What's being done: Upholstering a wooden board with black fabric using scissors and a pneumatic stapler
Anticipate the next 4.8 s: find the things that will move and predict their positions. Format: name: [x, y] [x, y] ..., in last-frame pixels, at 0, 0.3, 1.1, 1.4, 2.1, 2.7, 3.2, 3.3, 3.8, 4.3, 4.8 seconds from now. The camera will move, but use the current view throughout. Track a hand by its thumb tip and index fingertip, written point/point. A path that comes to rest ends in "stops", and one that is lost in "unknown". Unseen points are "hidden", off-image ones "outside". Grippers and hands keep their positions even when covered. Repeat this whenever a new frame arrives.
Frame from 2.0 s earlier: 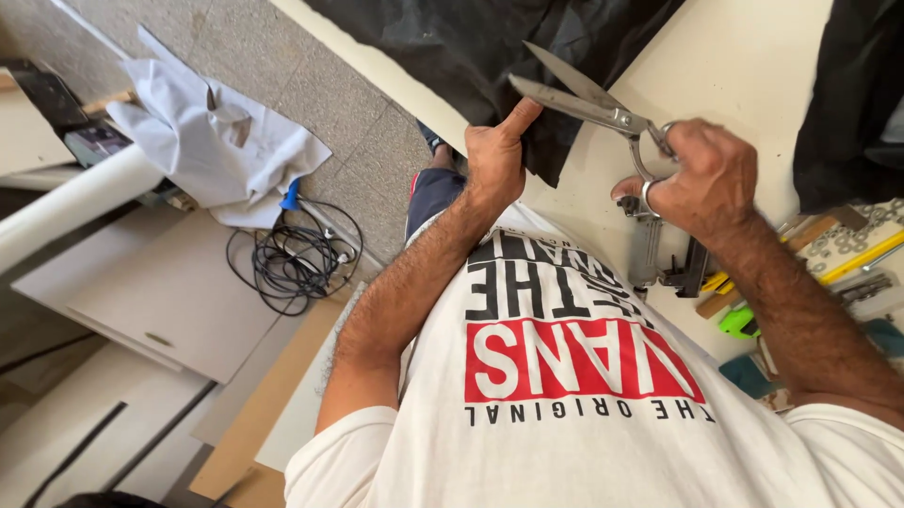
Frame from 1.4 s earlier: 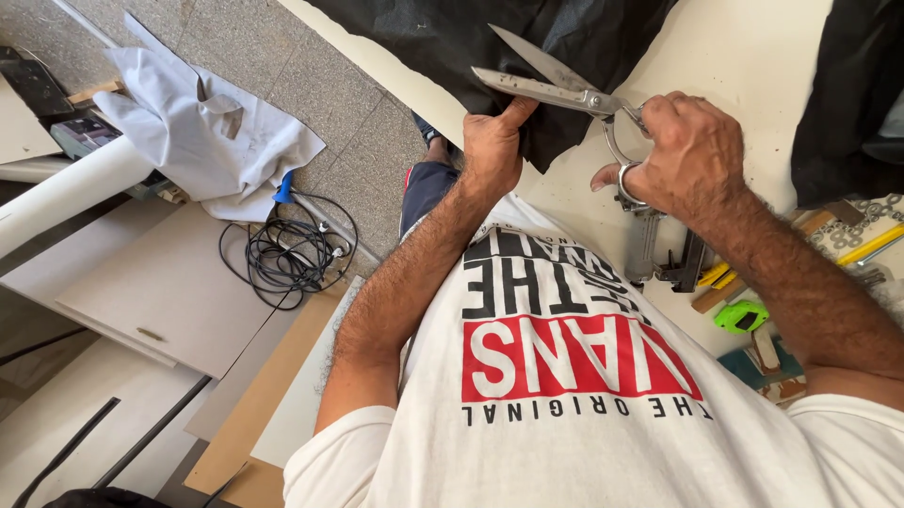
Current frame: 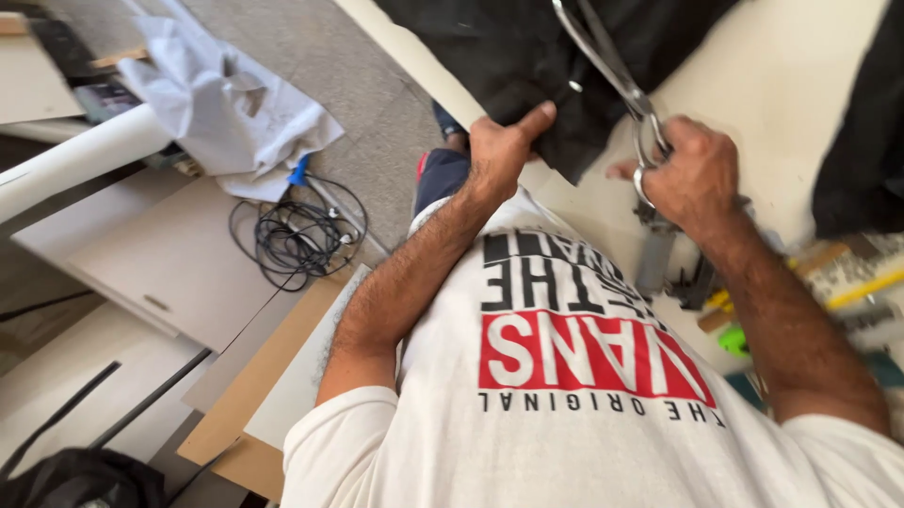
large metal scissors: [634, 99] [677, 109] [722, 231] [693, 219] [660, 192] outside outside outside outside outside outside
black fabric piece: [551, 49] [571, 9] outside [630, 15] [670, 60] [723, 23] [738, 20] [746, 11] [748, 10] [737, 20] [720, 41]
left hand: [548, 109]/[539, 111] [415, 57]/[411, 72] outside outside outside outside outside outside outside outside outside
right hand: [604, 180]/[676, 162] [629, 181]/[685, 177] [632, 251]/[653, 260] [624, 239]/[641, 262] [585, 211]/[602, 243] [539, 72]/[667, 30] [556, 69]/[672, 37] [557, 73]/[675, 47] [569, 66]/[689, 48] [560, 43]/[661, 42] outside

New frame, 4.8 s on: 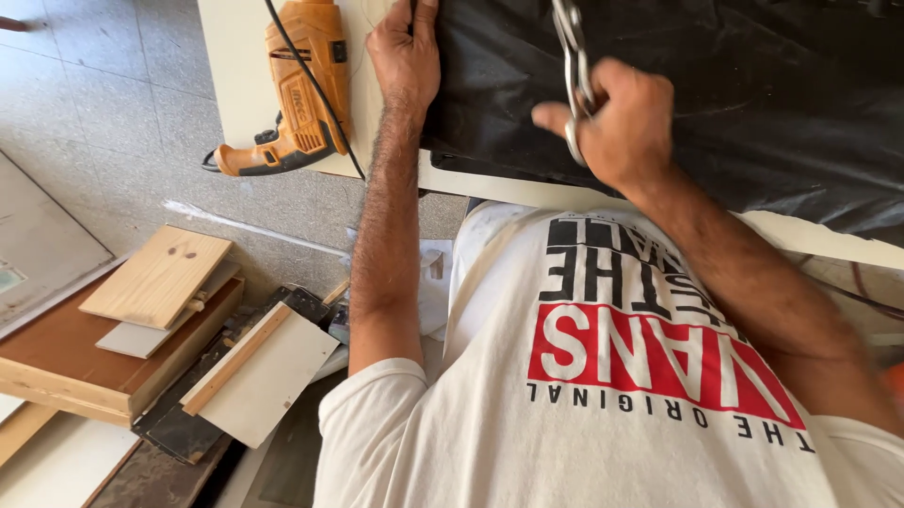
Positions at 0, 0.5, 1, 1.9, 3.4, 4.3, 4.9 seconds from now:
large metal scissors: [571, 35] [583, 96] [577, 89] [567, 91] [560, 100] [603, 60] [678, 172]
black fabric piece: [699, 92] [698, 81] [689, 73] [683, 81] [684, 95] [687, 108] [700, 116]
left hand: outside/[417, 30] outside/[403, 26] outside/[386, 14] outside/[385, 10] outside/[389, 18] outside/[405, 44] outside
right hand: [538, 114]/[592, 112] [569, 178]/[642, 117] [569, 170]/[638, 115] [567, 165]/[630, 125] [539, 182]/[605, 132] [557, 127]/[622, 128] [634, 225]/[670, 229]

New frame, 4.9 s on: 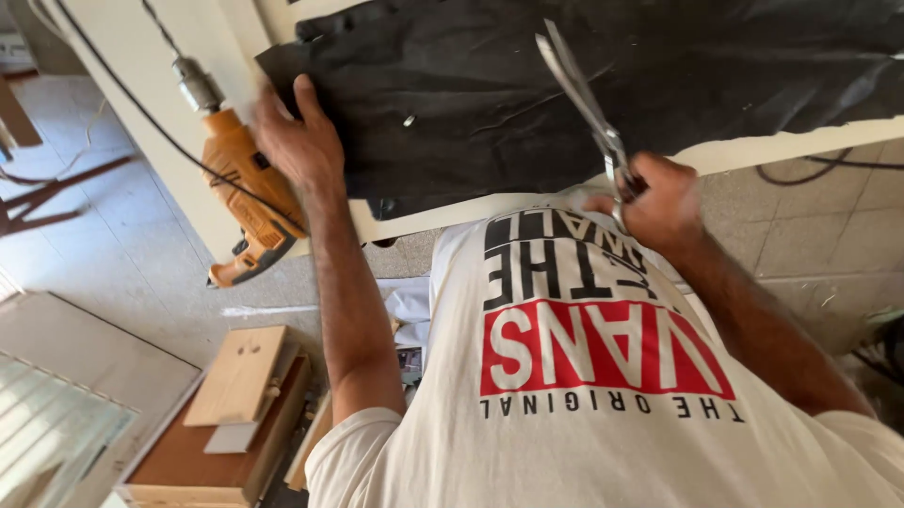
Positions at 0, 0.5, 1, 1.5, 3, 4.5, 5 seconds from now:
large metal scissors: [607, 138] [665, 164] [672, 166] [661, 131] [658, 118] hidden hidden
black fabric piece: [607, 78] [600, 105] [603, 102] [606, 109] [620, 107] [646, 84] [654, 75]
left hand: [297, 76]/[289, 95] [652, 67]/[649, 48] [654, 67]/[649, 51] [639, 62]/[636, 71] [641, 65]/[636, 63] [645, 52]/[643, 49] [648, 44]/[643, 47]
right hand: [584, 204]/[625, 194] [625, 215]/[659, 219] [635, 209]/[678, 225] [619, 197]/[693, 178] [613, 189]/[691, 168] unknown

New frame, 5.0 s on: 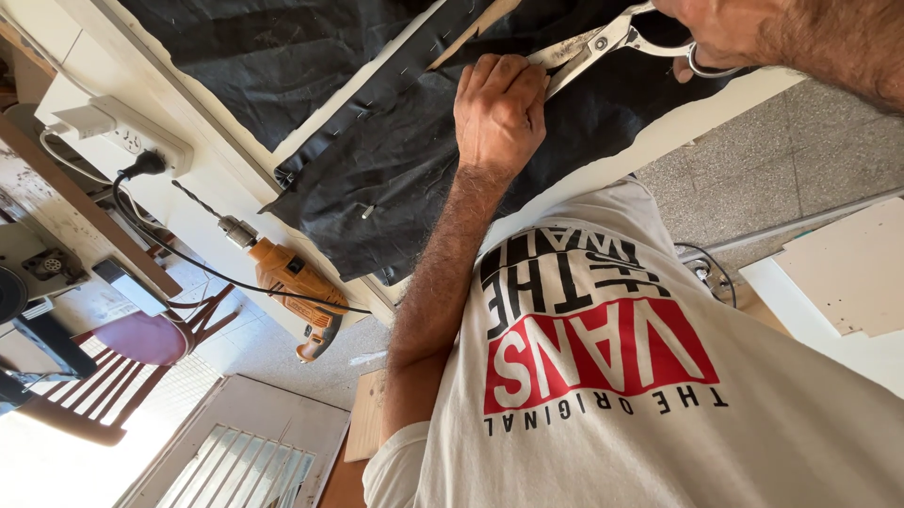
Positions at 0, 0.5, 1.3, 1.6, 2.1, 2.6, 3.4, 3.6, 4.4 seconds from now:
large metal scissors: hidden [673, 28] outside outside outside stops
black fabric piece: [537, 113] [548, 82] [548, 82] [548, 82] [497, 98] [464, 115] [378, 266] [323, 331] [290, 351]
left hand: [542, 71]/[542, 72] [539, 80]/[515, 34] [472, 63]/[457, 41] [466, 79]/[430, 62] [426, 68]/[411, 87] [601, 118]/[544, 69] [407, 288]/[416, 288] [391, 279]/[408, 282] [363, 327]/[357, 344]

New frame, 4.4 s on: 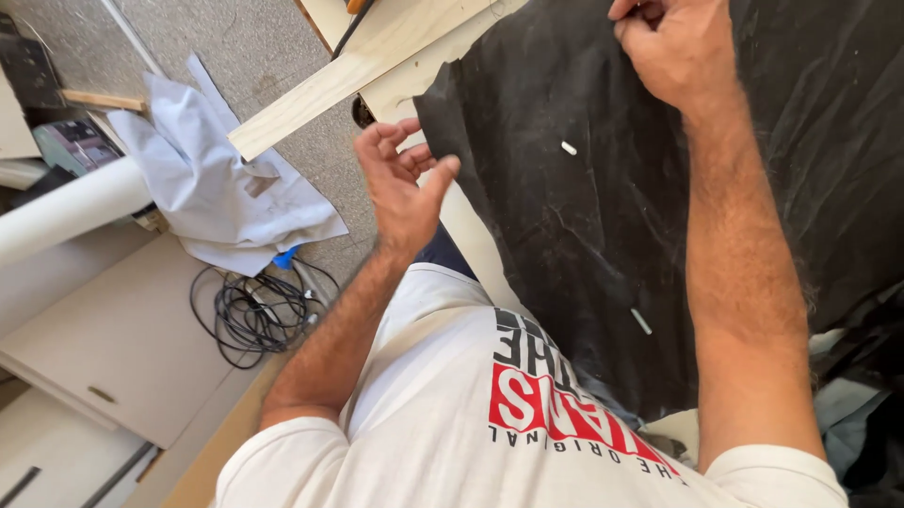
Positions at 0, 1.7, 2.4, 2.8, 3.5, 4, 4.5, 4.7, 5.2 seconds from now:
black fabric piece: [621, 219] [610, 211] [606, 230] [593, 227] [612, 260] [619, 252] [627, 244] stops
gray pneumatic stapler: [680, 474] [680, 474] [680, 474] [680, 474] [680, 474] [686, 359] [698, 114] [636, 76] [633, 75]
left hand: [449, 158]/[403, 131] [447, 117]/[429, 141] [442, 154]/[505, 88] [535, 109]/[535, 69] [378, 210]/[392, 134] unknown
right hand: [620, 25]/[609, 16] [605, 7]/[621, 11] [592, 26]/[633, 15] [587, 28]/[621, 28] [840, 459]/[895, 456] unknown

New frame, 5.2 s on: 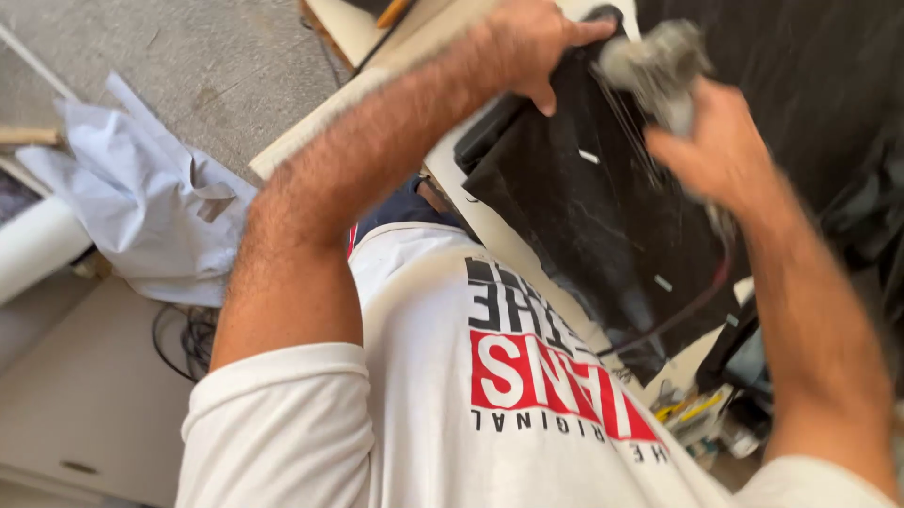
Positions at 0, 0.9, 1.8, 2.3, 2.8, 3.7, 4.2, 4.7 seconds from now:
black fabric piece: [636, 219] [600, 243] [664, 186] [664, 186] [668, 172] [663, 178] [657, 191] [647, 198]
gray pneumatic stapler: [657, 85] [554, 172] [754, 330] [752, 286] stops
left hand: [545, 116]/[606, 23] [463, 166]/[455, 187] [677, 168]/[660, 173] [789, 189]/[800, 168] [788, 176]/[778, 152] [774, 141]/[778, 128] [756, 219]/[809, 140] [736, 225]/[811, 149]
right hand: [657, 136]/[657, 109] [545, 206]/[553, 210] [745, 343]/[764, 329] [770, 273]/[792, 267] [772, 176]/[776, 150] unknown

